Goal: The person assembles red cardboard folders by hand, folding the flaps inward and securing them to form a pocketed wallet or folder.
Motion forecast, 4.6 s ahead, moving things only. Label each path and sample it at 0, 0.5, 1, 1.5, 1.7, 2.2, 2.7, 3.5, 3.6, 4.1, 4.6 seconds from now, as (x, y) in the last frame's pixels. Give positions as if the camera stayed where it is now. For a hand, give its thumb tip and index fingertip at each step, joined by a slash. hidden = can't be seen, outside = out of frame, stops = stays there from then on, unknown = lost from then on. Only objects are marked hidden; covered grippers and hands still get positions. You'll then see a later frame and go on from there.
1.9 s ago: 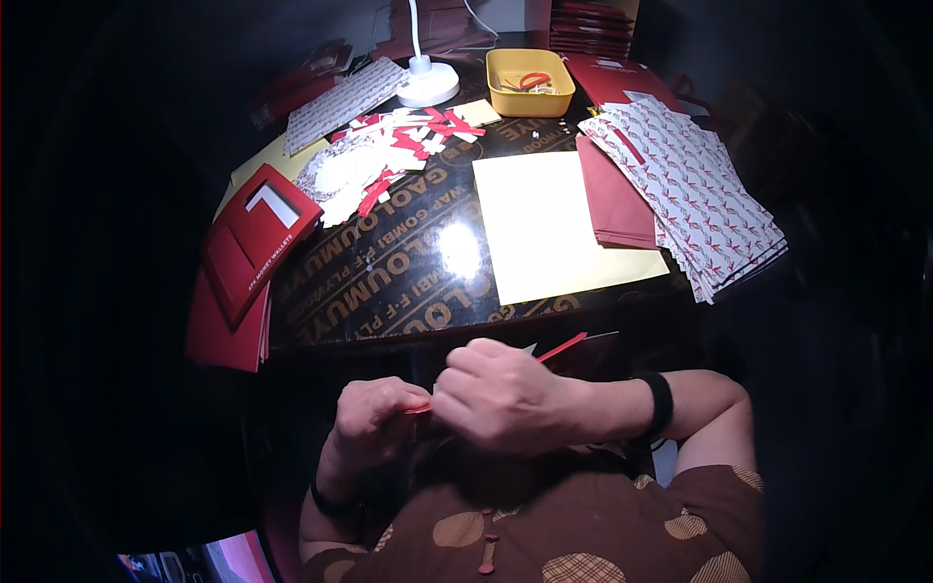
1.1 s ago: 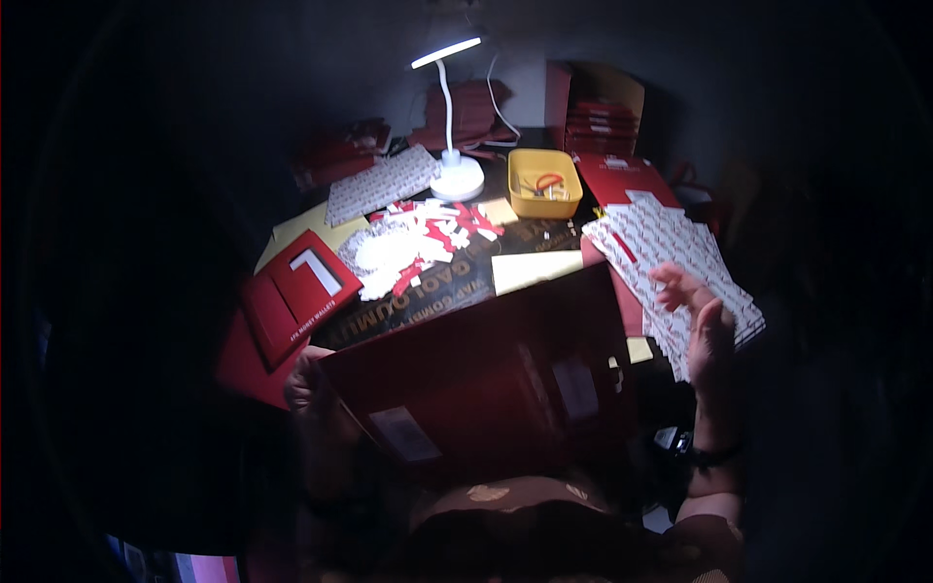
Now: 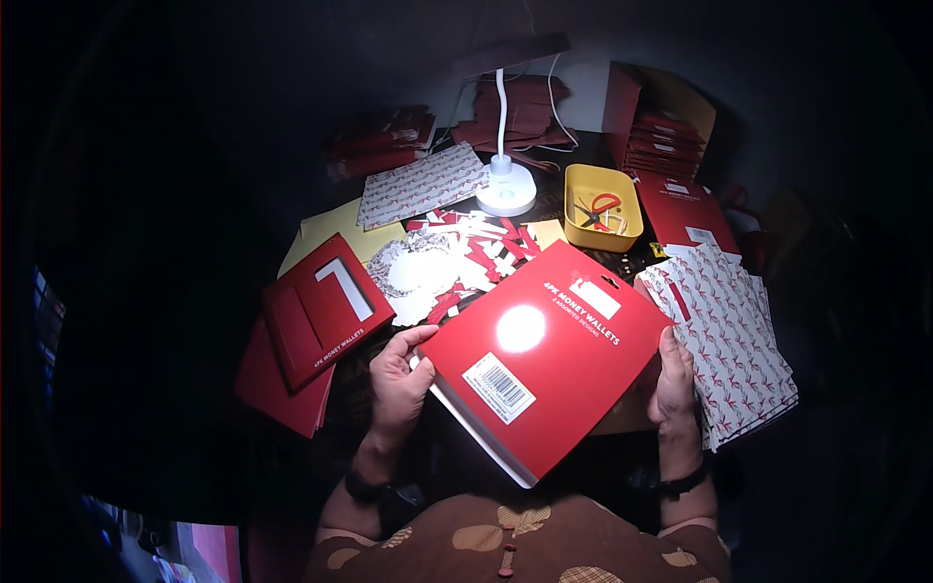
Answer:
red cardboard money wallet folder with barcode: (536, 354) (550, 336) (560, 331) (501, 407) (498, 426) (539, 385) (522, 406) (518, 426) stops
left hand: (435, 356)/(433, 329) (425, 340)/(435, 305) (435, 349)/(460, 336) (406, 373)/(421, 376) (455, 386)/(463, 392) (443, 344)/(431, 298) (445, 351)/(431, 316) (433, 361)/(430, 353) (431, 359)/(428, 357) (426, 351)/(439, 336) (435, 356)/(447, 347)
right hand: (665, 327)/(648, 310) (669, 346)/(660, 356) (694, 381)/(656, 362) (670, 440)/(651, 366) (576, 448)/(576, 388) (618, 363)/(605, 351) (618, 364)/(630, 339) (614, 373)/(614, 370) (616, 367)/(613, 365) (608, 361)/(594, 348) (607, 371)/(593, 363)

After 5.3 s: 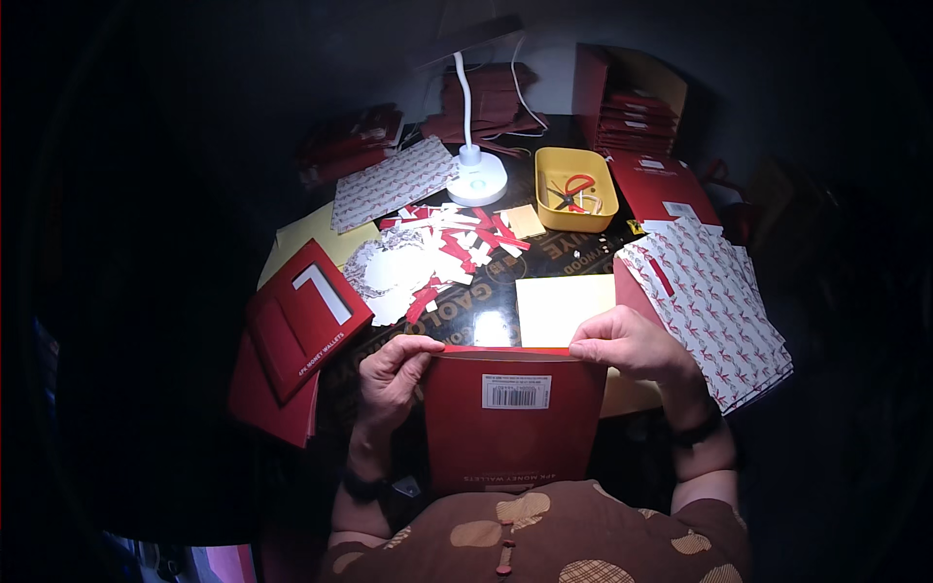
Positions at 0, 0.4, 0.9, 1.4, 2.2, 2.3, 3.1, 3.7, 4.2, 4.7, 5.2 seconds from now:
red cardboard money wallet folder with barcode: (515, 423) (524, 423) (528, 420) (540, 426) (537, 427) stops
left hand: (425, 353)/(436, 346) (445, 349)/(457, 344) (454, 367)/(447, 340) (467, 375)/(467, 359) (460, 371)/(458, 357) (460, 367)/(461, 358) (456, 368)/(462, 365) (459, 377)/(458, 352) (453, 378)/(451, 349) (457, 379)/(455, 345) (457, 380)/(456, 367)
right hand: (569, 352)/(567, 363) (558, 356)/(550, 354) (543, 353)/(539, 352) (503, 360)/(504, 359) (496, 366)/(496, 359) (493, 366)/(494, 360) (484, 367)/(489, 362) (485, 370)/(486, 362) (486, 367)/(486, 358) (478, 369)/(481, 357) (475, 369)/(478, 360)

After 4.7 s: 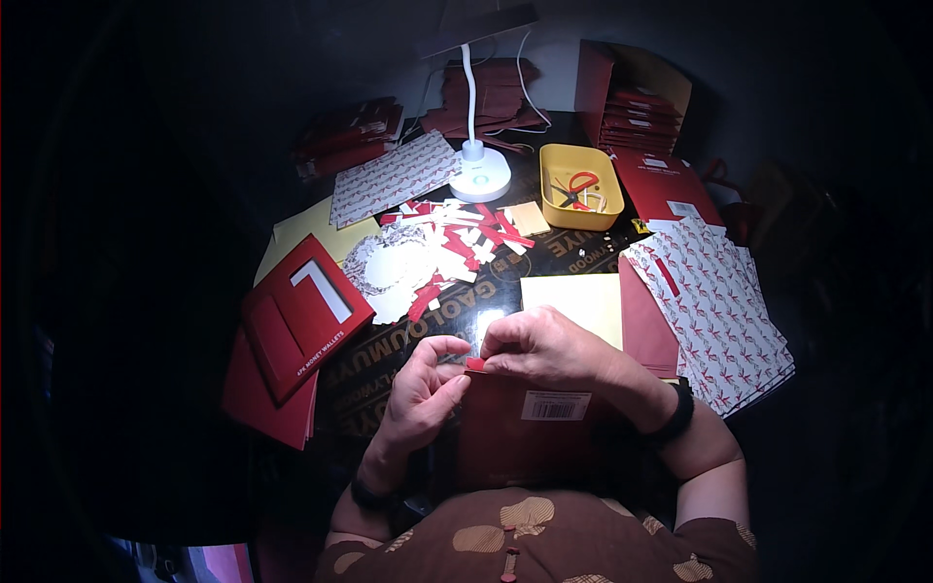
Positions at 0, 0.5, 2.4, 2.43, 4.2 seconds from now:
left hand: (462, 379)/(460, 345) (462, 381)/(462, 367) (451, 391)/(448, 361) (452, 390)/(448, 359) (458, 386)/(455, 375)

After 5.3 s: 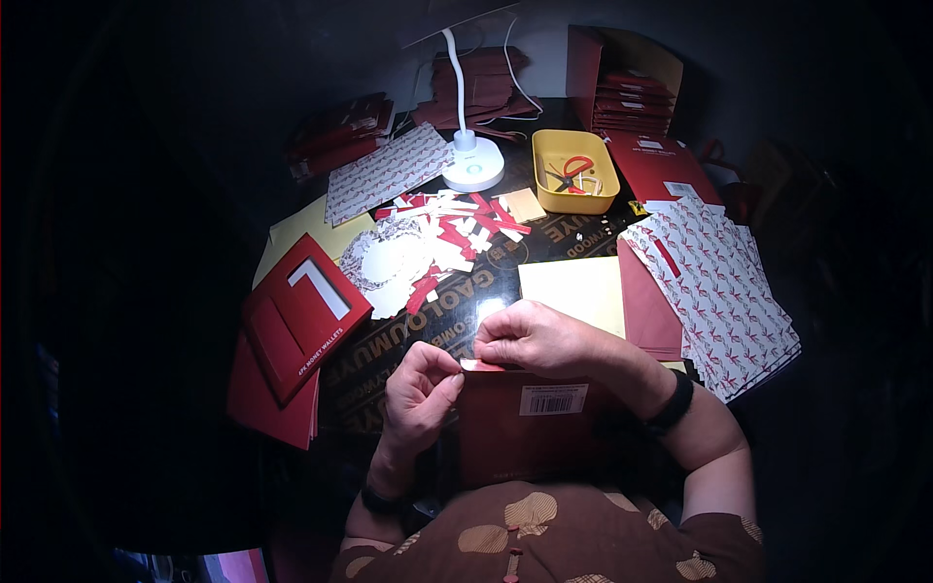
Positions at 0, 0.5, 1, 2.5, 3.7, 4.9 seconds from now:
right hand: (481, 353)/(487, 362) (475, 366)/(478, 361) (473, 363)/(478, 360) (468, 373)/(470, 365) (475, 379)/(476, 369) (480, 373)/(479, 368)

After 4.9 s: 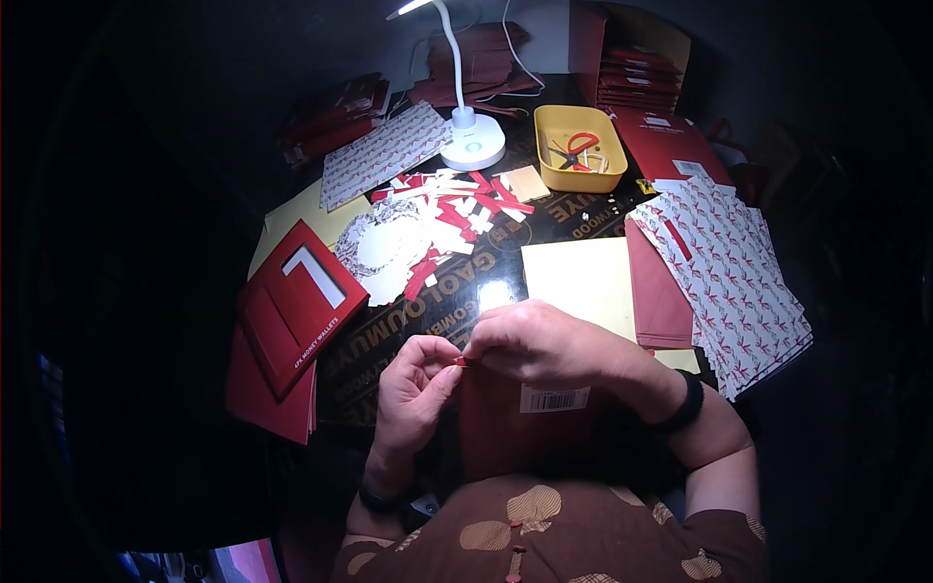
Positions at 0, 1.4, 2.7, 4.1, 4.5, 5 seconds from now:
red cardboard money wallet folder with barcode: (539, 418) (532, 415) (512, 457) (514, 454) (521, 459) (550, 442)
left hand: (455, 370)/(451, 350) (433, 358)/(437, 347) (505, 373)/(502, 372) (532, 394)/(540, 386) (541, 432)/(557, 411) (483, 428)/(496, 411)
right hand: (481, 363)/(480, 357) (560, 352)/(564, 346) (563, 377)/(567, 377) (573, 399)/(579, 388) (571, 406)/(572, 383) (618, 389)/(619, 373)

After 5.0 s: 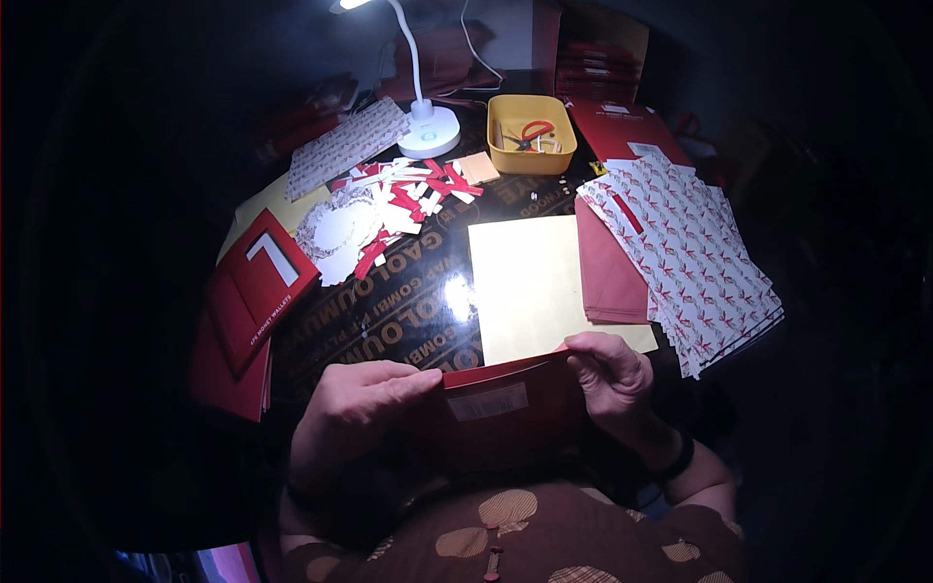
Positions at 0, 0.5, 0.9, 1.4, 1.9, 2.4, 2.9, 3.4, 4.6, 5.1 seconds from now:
red cardboard money wallet folder with barcode: (493, 415) (495, 428) (494, 434) (499, 438) (506, 434) (504, 438) (504, 436) (503, 438) (491, 458) (491, 478)
left hand: (421, 398)/(435, 381) (412, 406)/(426, 386) (417, 402)/(432, 392) (418, 417)/(437, 400) (426, 419)/(432, 386) (410, 402)/(420, 396) (415, 407)/(428, 395) (413, 423)/(420, 407) (432, 454)/(440, 438) (457, 497)/(435, 482)
right hand: (567, 362)/(567, 345) (570, 370)/(574, 360) (574, 379)/(575, 369) (578, 385)/(578, 375) (588, 382)/(590, 373) (586, 386)/(588, 377) (584, 383)/(583, 374) (575, 386)/(576, 375) (558, 440)/(558, 432) (554, 471)/(557, 455)

